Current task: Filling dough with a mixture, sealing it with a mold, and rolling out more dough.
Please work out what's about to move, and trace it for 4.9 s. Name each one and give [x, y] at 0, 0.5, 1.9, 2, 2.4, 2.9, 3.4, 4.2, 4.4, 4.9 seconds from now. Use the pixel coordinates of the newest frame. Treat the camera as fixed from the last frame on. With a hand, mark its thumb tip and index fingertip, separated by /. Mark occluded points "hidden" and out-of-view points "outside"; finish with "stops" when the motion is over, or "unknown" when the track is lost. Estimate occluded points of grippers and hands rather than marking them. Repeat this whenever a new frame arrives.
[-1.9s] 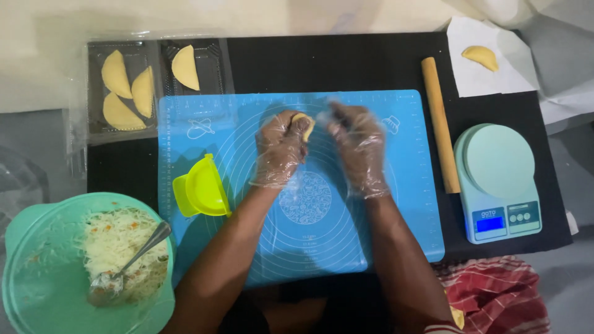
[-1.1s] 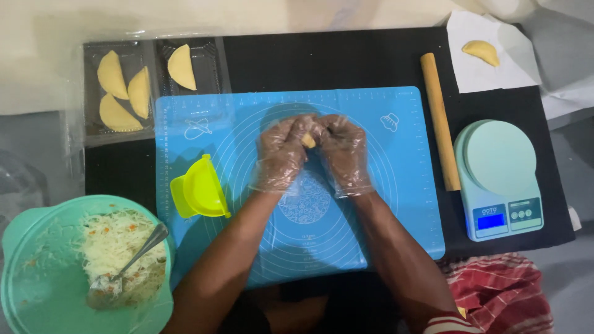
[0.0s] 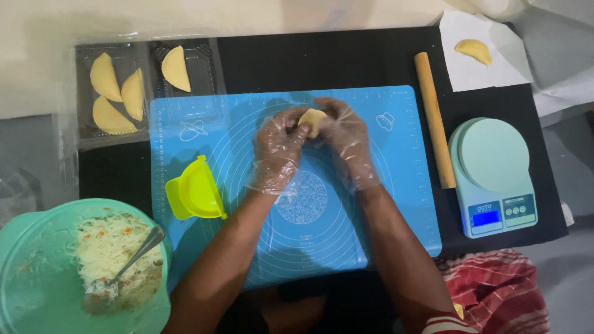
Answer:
piece of pale yellow dough: [312, 122] [309, 122] [316, 126] [316, 125] [311, 120] [301, 127] [316, 131] [306, 128] [310, 126] [314, 134]
left hand: [311, 117]/[309, 104] [303, 117]/[299, 111] [329, 131]/[313, 114] [330, 127]/[317, 116] [307, 114]/[301, 106] [294, 110]/[293, 112] [321, 121]/[318, 119] [298, 116]/[301, 116] [300, 119]/[299, 114] [326, 131]/[320, 115]
right hand: [323, 110]/[320, 101] [315, 115]/[310, 117] [318, 117]/[317, 125] [320, 117]/[319, 126] [299, 126]/[305, 115] [307, 119]/[301, 127] [321, 117]/[319, 126] [300, 124]/[303, 124] [316, 117]/[310, 120] [314, 116]/[315, 121]

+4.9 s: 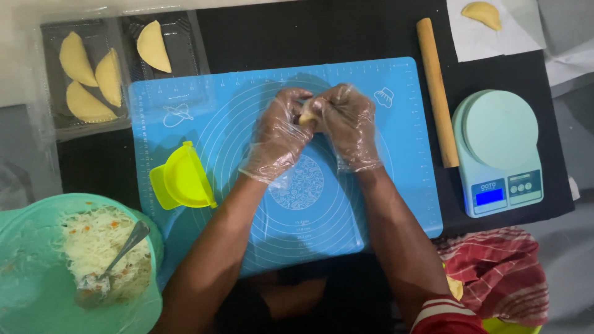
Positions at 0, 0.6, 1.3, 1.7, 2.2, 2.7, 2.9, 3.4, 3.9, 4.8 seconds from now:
piece of pale yellow dough: [307, 116] [307, 106] [289, 101] [304, 107] [304, 108] [297, 110] [290, 112] [305, 110] [306, 104] [314, 120]
left hand: [320, 113]/[312, 95] [310, 103]/[303, 90] [275, 88]/[278, 90] [315, 109]/[297, 93] [300, 102]/[293, 94] [298, 102]/[293, 100] [277, 95]/[283, 102] [317, 115]/[311, 111] [313, 104]/[303, 105] [317, 127]/[312, 116]
right hand: [307, 96]/[308, 101] [305, 100]/[307, 100] [292, 125]/[298, 87] [312, 103]/[307, 104] [318, 94]/[307, 79] [295, 107]/[295, 110] [290, 111]/[288, 121] [316, 93]/[315, 99] [290, 108]/[298, 111] [323, 91]/[322, 101]

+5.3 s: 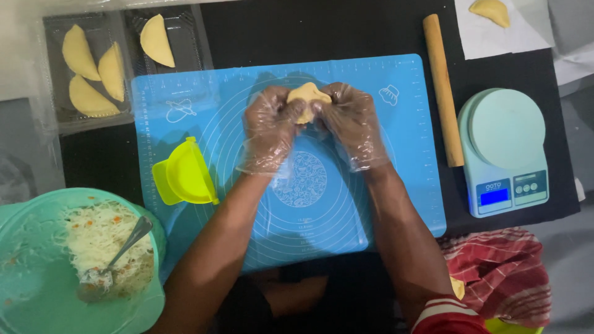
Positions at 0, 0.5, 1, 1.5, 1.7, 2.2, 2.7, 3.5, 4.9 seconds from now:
piece of pale yellow dough: [307, 99] [306, 93] [299, 100] [301, 107] [305, 106] [298, 152] [305, 149] [303, 144] [303, 144]
wooden rolling pin: [444, 90] [444, 90] [444, 90] [444, 90] [444, 90] [444, 90] [444, 92] [330, 158] [329, 137]
left hand: [302, 96]/[295, 92] [302, 92]/[296, 89] [290, 90]/[289, 89] [296, 95]/[298, 97] [301, 97]/[301, 96] [279, 89]/[284, 72] [294, 186]/[308, 159] [306, 133]/[303, 96] [314, 81]/[305, 36]
right hand: [306, 100]/[309, 103] [306, 92]/[309, 86] [300, 102]/[303, 98] [303, 99]/[305, 100] [320, 92]/[317, 100] [307, 152]/[307, 146] [419, 115]/[451, 97] [335, 182]/[326, 156] [326, 119]/[353, 67]

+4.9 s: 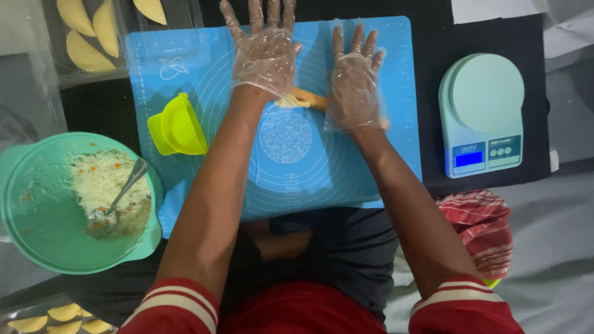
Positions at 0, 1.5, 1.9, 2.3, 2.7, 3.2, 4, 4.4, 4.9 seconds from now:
wooden rolling pin: [317, 102] [309, 121] [308, 126] [309, 131] [308, 136] [305, 140] [309, 151] [314, 117] [308, 103]
left hand: [300, 43]/outside [272, 85]/[268, 47] [267, 95]/[264, 58] [267, 102]/[264, 67] [262, 113]/[262, 79] [264, 126]/[258, 92] [266, 151]/[261, 118] [278, 103]/[256, 65] [266, 66]/[246, 24]
right hand: [313, 82]/[339, 29] [313, 105]/[326, 73] [305, 117]/[321, 84] [300, 124]/[315, 90] [292, 134]/[314, 99] [296, 142]/[311, 108] [307, 162]/[312, 148] [314, 110]/[320, 90] [304, 65]/[313, 22]

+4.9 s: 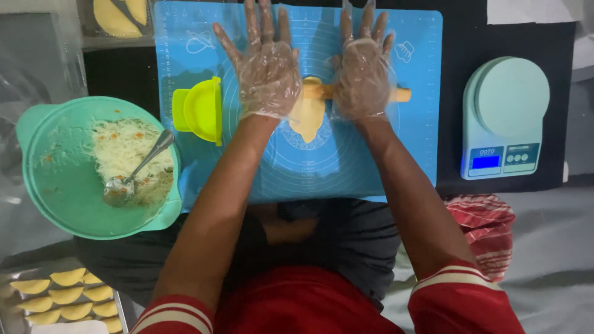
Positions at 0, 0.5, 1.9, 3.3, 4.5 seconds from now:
wooden rolling pin: [329, 92] [330, 75] [320, 128] [321, 117] [283, 100]
left hand: [296, 49]/[282, 3] [290, 15]/outside [333, 73]/[348, 28] [294, 140]/[287, 146] [275, 129]/[253, 106]
right hand: [333, 51]/[350, 8] [340, 25]/outside [328, 153]/[330, 123] [316, 115]/[322, 111] [244, 32]/outside

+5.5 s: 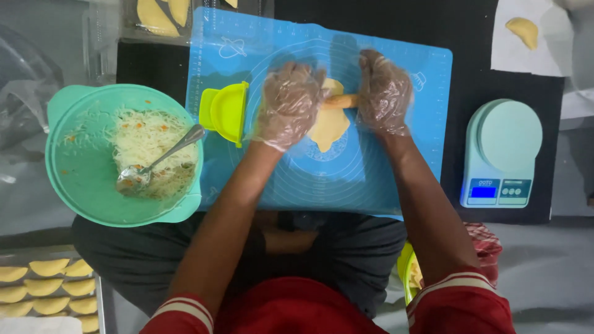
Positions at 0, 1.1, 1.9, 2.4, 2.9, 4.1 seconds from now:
wooden rolling pin: [338, 101] [341, 140] [343, 154] [362, 151] [368, 148] [339, 91]
left hand: [324, 84]/[319, 64] [301, 157]/[320, 123] [345, 117]/[354, 84] [390, 109]/[405, 69] [371, 126]/[366, 99] [304, 46]/[308, 16]
right hand: [366, 58]/[361, 53] [338, 154]/[354, 106] [346, 184]/[356, 161] [382, 170]/[382, 152] [384, 165]/[381, 146] [356, 59]/[360, 16]

